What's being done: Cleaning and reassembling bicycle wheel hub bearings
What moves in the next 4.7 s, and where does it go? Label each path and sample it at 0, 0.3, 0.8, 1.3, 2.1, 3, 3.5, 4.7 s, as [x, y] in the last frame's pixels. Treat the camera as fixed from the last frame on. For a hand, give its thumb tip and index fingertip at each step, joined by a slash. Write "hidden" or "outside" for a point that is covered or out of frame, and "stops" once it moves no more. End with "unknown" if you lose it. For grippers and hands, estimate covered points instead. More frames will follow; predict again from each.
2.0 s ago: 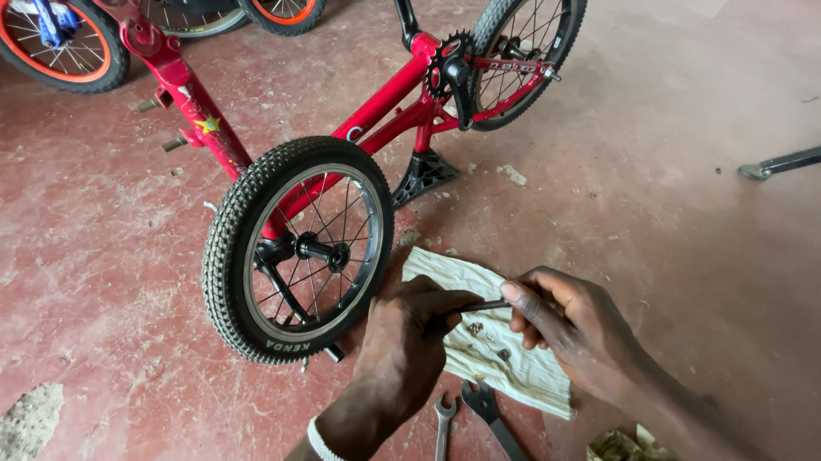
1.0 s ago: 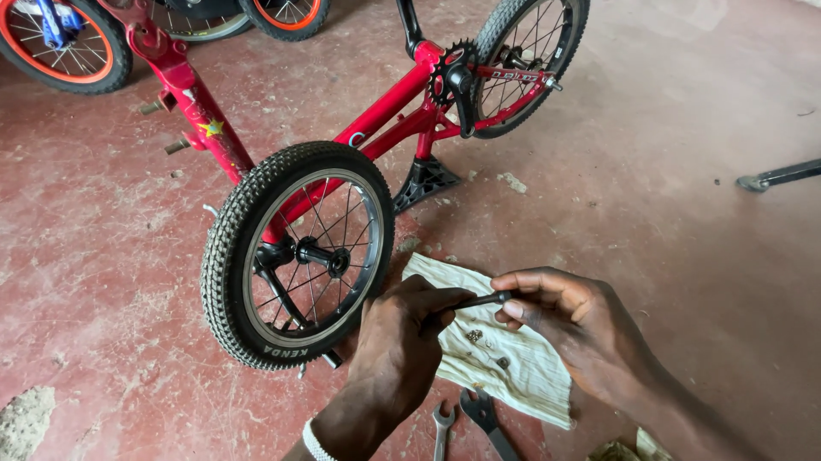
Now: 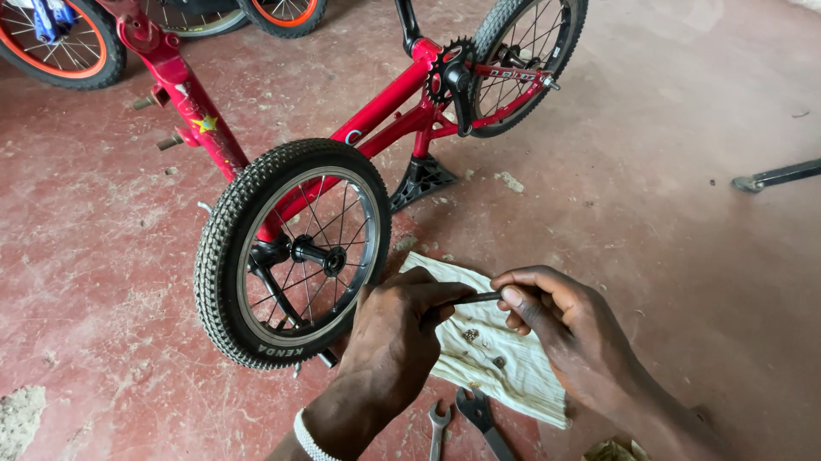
dark steel hub axle: [467, 300] [466, 300] [467, 304] [479, 307] [476, 294] [484, 300] [460, 306] [421, 304]
black cone nut: [504, 296] [507, 297] [511, 300] [516, 303] [513, 293] [521, 295] [497, 293] [443, 288]
left hand: [447, 308]/[478, 292] [449, 306]/[477, 292] [449, 314]/[479, 296] [459, 315]/[491, 300] [450, 308]/[490, 284] [457, 312]/[493, 290] [444, 322]/[479, 295] [410, 324]/[427, 309]
right hand: [511, 292]/[495, 286] [508, 294]/[493, 295] [508, 302]/[493, 295] [516, 281]/[528, 328] [518, 304]/[506, 278] [536, 260]/[530, 331] [504, 291]/[489, 294] [466, 299]/[475, 369]

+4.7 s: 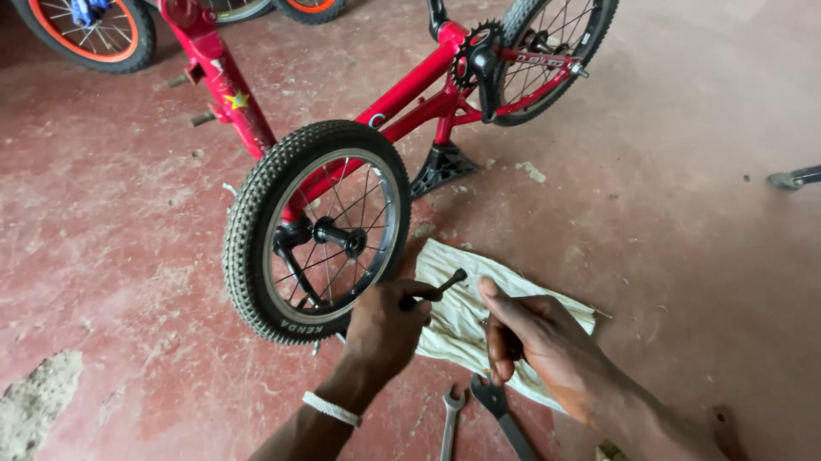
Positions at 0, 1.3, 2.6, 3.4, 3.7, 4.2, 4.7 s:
dark steel hub axle: [436, 291] [447, 354] [476, 338] [480, 328] stops
black cone nut: [459, 275] [466, 322] [477, 329] [458, 317] [456, 312] stops
silver metal ring: hidden hidden [299, 401] [449, 320] [449, 314] [439, 311] [447, 315]
left hand: [425, 309]/[442, 296] [303, 453]/[304, 441] [299, 398]/[287, 396] [441, 316]/[441, 313] [440, 312]/[445, 305] [435, 316]/[431, 304] [439, 320]/[439, 310]
right hand: [482, 285]/[489, 355] [447, 329]/[458, 329] [465, 338]/[461, 331] [464, 336]/[457, 311] [459, 333]/[454, 312] [458, 330]/[452, 309] [463, 327]/[461, 316]

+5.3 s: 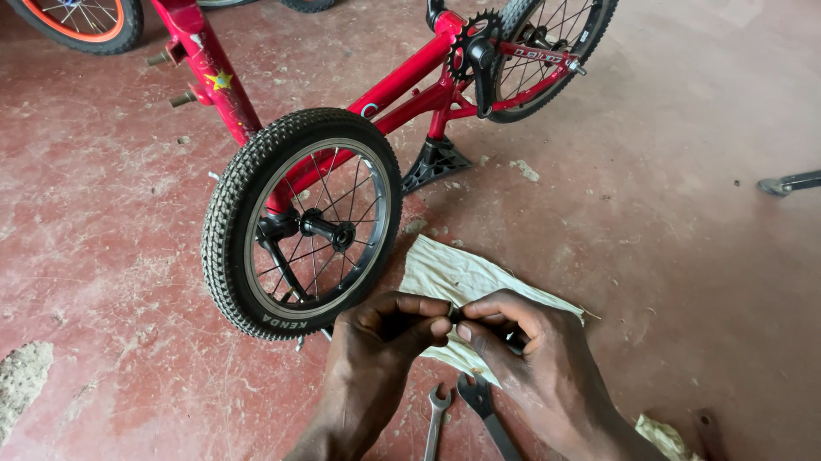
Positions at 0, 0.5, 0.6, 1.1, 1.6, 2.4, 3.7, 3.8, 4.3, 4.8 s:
dark steel hub axle: [485, 325] [484, 322] [495, 346] [432, 316] [371, 316] [366, 329] [378, 345] [369, 348] [378, 351] hidden
black cone nut: [455, 314] [468, 299] [486, 289] [443, 294] [407, 298] [440, 286] hidden hidden hidden [371, 382]
silver metal ring: [450, 315] hidden hidden hidden hidden hidden hidden hidden hidden [328, 389]
white cloth: [485, 297] [485, 297] [485, 297] [485, 297] [485, 297] [485, 297] [485, 297] [485, 297] [481, 320] [472, 307]
left hand: [453, 324]/[447, 313] [424, 324]/[425, 310] [411, 347]/[407, 334] [435, 339]/[426, 345] [359, 325]/[357, 333] [357, 334]/[361, 354] [378, 367]/[378, 356] [374, 372]/[364, 361] [392, 377]/[368, 364] [473, 428]/[482, 356]
right hand: [460, 327]/[463, 320] [474, 313]/[466, 288] [480, 304]/[471, 281] [446, 280]/[450, 294] [395, 275]/[397, 280] [435, 295]/[431, 279] [549, 355]/[548, 342] [559, 357]/[567, 339] [581, 344]/[583, 345] [545, 307]/[551, 300]

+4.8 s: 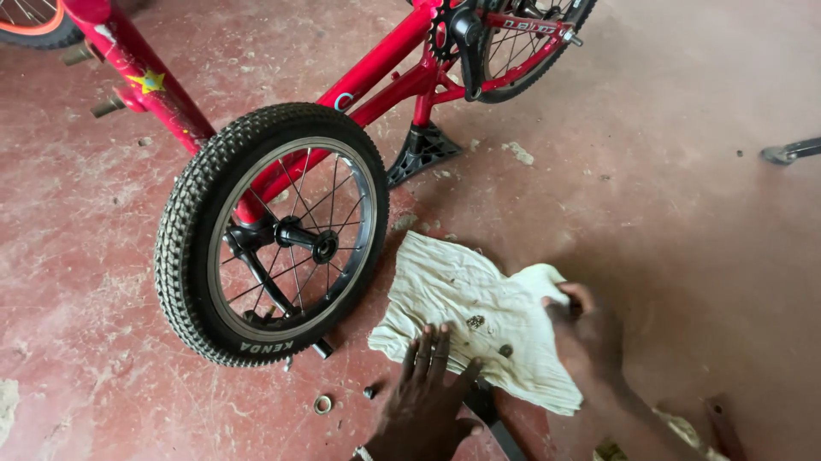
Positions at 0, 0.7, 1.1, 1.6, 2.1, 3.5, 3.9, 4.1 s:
white cloth: [472, 320] [457, 316] [466, 315] [475, 316] [440, 309] [473, 318] [475, 326] [468, 324]
left hand: [478, 430]/[484, 357] [473, 426]/[476, 363] [467, 357]/[458, 337] [478, 359]/[467, 292] [471, 360]/[450, 291] [468, 371]/[442, 286] [470, 370]/[440, 293] [470, 366]/[444, 293]
right hand: [547, 300]/[552, 292] [511, 329]/[505, 302] [514, 308]/[526, 295] [562, 296]/[562, 294] [472, 337]/[465, 309] [549, 300]/[543, 298] [557, 270]/[546, 274] [518, 262]/[514, 274]

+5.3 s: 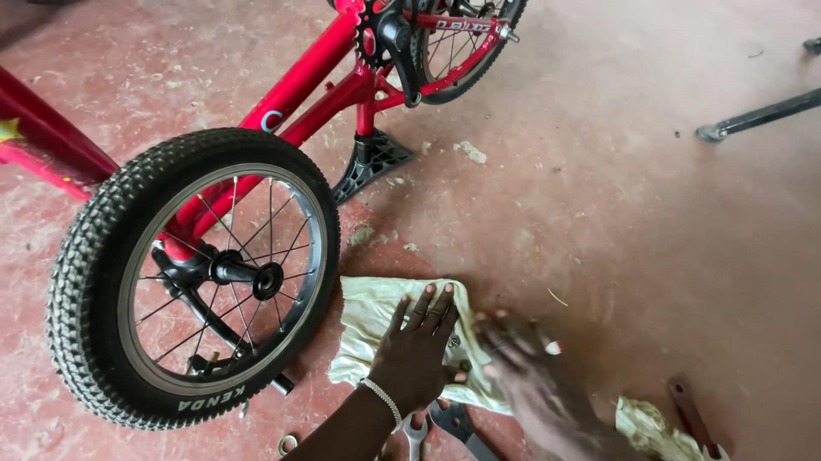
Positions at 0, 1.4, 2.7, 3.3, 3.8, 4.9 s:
white cloth: [413, 343] [438, 340] [437, 340] [439, 347] stops
left hand: [466, 374]/[457, 302] [470, 361]/[500, 314] [487, 369]/[493, 300] [481, 385]/[497, 311] [520, 425]/[511, 392] [524, 412]/[488, 352]
right hand: [513, 369]/[476, 330] [523, 287]/[540, 300] [492, 380]/[488, 333] [529, 365]/[507, 341] [528, 353]/[509, 319] [498, 323]/[507, 318]

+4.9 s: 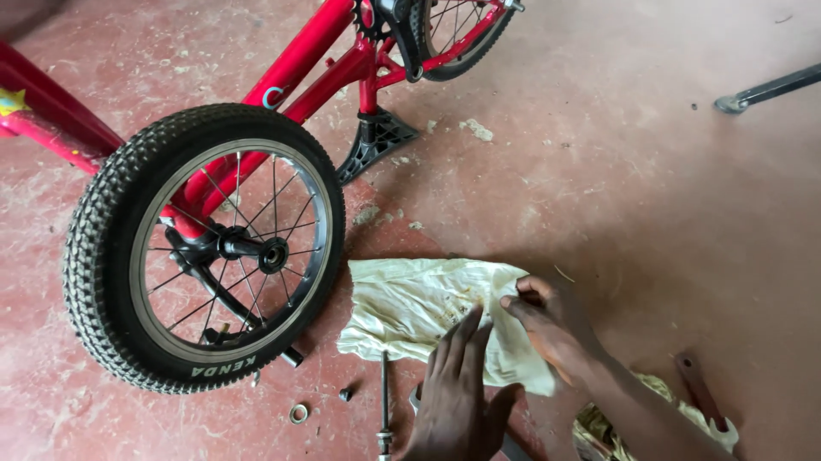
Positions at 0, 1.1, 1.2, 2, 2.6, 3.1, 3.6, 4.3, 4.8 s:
left hand: [523, 383]/[489, 325] [428, 370]/[411, 350] [424, 368]/[408, 350] [426, 386]/[409, 331] [426, 394]/[411, 361] [422, 392]/[410, 365] [423, 338]/[431, 302] [423, 337]/[420, 286] [403, 341]/[418, 286]
right hand: [501, 299]/[511, 295] [463, 348]/[459, 338] [463, 348]/[460, 339] [533, 345]/[523, 317] [439, 404]/[428, 348] [458, 383]/[465, 325] [456, 350]/[443, 311] [474, 419]/[473, 358] [500, 391]/[482, 356]

